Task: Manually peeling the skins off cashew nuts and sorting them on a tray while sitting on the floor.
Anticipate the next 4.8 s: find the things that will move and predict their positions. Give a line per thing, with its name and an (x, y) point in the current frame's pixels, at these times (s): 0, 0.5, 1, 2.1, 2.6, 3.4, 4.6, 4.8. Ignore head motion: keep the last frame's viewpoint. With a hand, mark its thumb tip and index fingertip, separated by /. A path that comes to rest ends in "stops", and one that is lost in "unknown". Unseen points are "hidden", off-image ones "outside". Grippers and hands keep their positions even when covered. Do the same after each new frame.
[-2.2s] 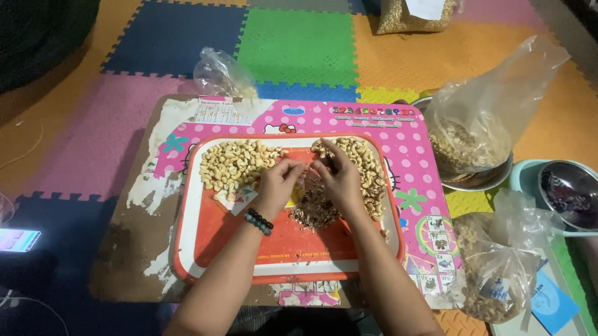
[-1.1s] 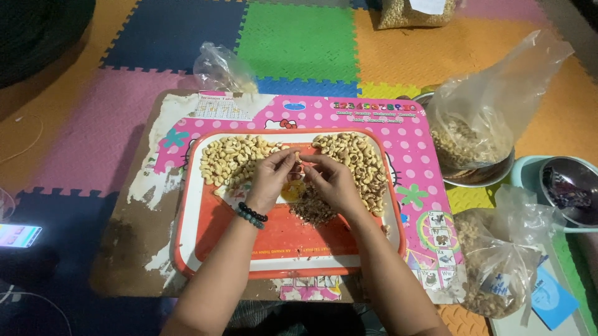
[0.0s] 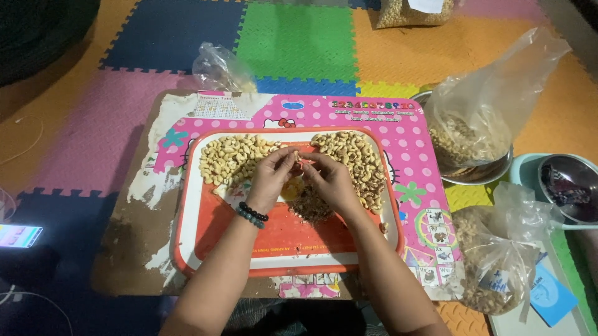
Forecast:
right hand: (303, 167)/(300, 154) (305, 167)/(301, 156) (305, 171)/(301, 161) (306, 168)/(302, 160) (304, 167)/(301, 151) (341, 152)/(352, 131) (312, 153)/(320, 130) (312, 157)/(308, 142)

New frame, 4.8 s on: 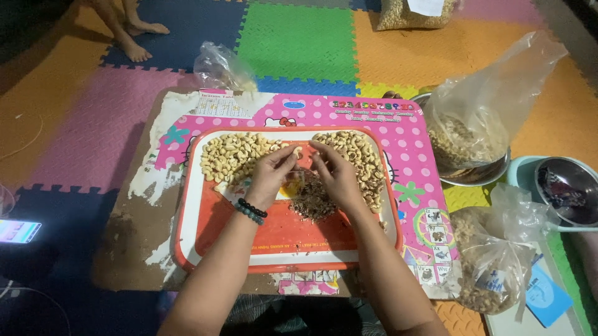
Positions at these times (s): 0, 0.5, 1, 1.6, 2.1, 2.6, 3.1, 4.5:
right hand: (313, 157)/(309, 142) (306, 165)/(304, 149) (306, 166)/(305, 150) (309, 162)/(305, 148) (310, 166)/(306, 150) (341, 152)/(339, 137) (325, 162)/(326, 142) (307, 162)/(304, 152)

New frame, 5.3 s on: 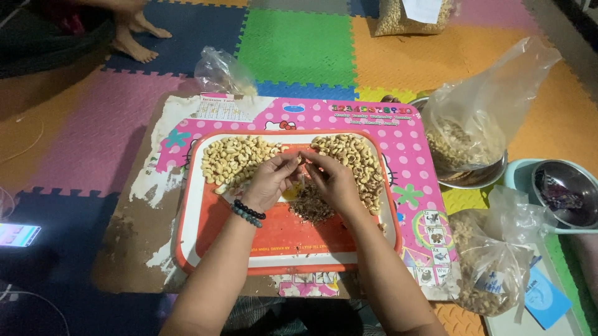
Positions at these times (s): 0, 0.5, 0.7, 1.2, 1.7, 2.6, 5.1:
left hand: (295, 158)/(297, 157) (295, 160)/(296, 153) (295, 160)/(296, 153) (296, 158)/(297, 157) (294, 158)/(296, 159) (299, 159)/(298, 156) (310, 170)/(317, 158)

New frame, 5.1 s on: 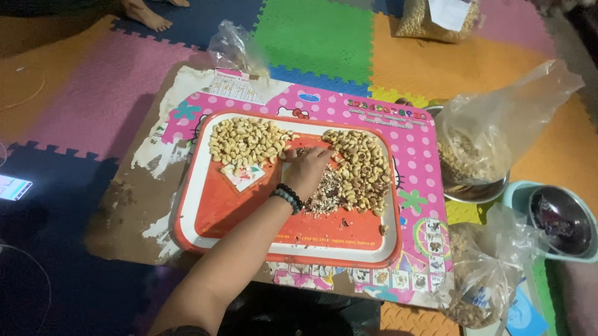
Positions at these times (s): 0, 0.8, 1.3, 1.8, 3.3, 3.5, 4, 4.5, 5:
left hand: (322, 163)/(331, 152) (328, 162)/(319, 159) (324, 148)/(327, 140) (325, 149)/(323, 139) (328, 153)/(326, 142) (327, 151)/(325, 141) (328, 153)/(325, 145) (331, 156)/(326, 140) (329, 159)/(324, 146)

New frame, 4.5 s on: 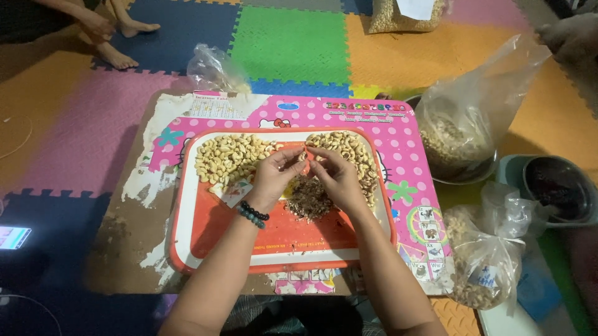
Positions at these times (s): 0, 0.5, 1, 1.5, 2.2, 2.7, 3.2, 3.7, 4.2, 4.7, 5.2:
left hand: (308, 164)/(302, 148) (307, 166)/(301, 154) (306, 165)/(302, 153) (306, 167)/(301, 155) (305, 168)/(301, 154) (302, 159)/(302, 156) (299, 156)/(302, 157) (296, 154)/(300, 158) (298, 154)/(299, 160) (298, 156)/(299, 160) (291, 154)/(289, 157)
right hand: (312, 163)/(308, 147) (307, 167)/(304, 154) (310, 167)/(305, 154) (307, 168)/(305, 154) (307, 170)/(304, 152) (315, 163)/(310, 151) (312, 163)/(307, 153) (308, 164)/(306, 150) (312, 163)/(307, 154) (310, 164)/(306, 154) (345, 147)/(346, 134)

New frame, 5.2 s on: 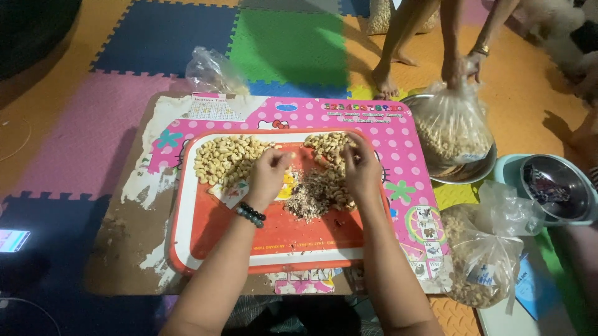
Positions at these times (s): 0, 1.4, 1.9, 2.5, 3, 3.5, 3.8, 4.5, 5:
left hand: (291, 155)/(289, 157) (296, 263)/(339, 288) unknown
right hand: (344, 148)/(346, 135) (341, 169)/(341, 147) (339, 169)/(341, 146) (336, 164)/(341, 141) (314, 165)/(320, 136) (320, 158)/(326, 132) (323, 160)/(317, 149) (315, 165)/(309, 151) (318, 162)/(311, 154)

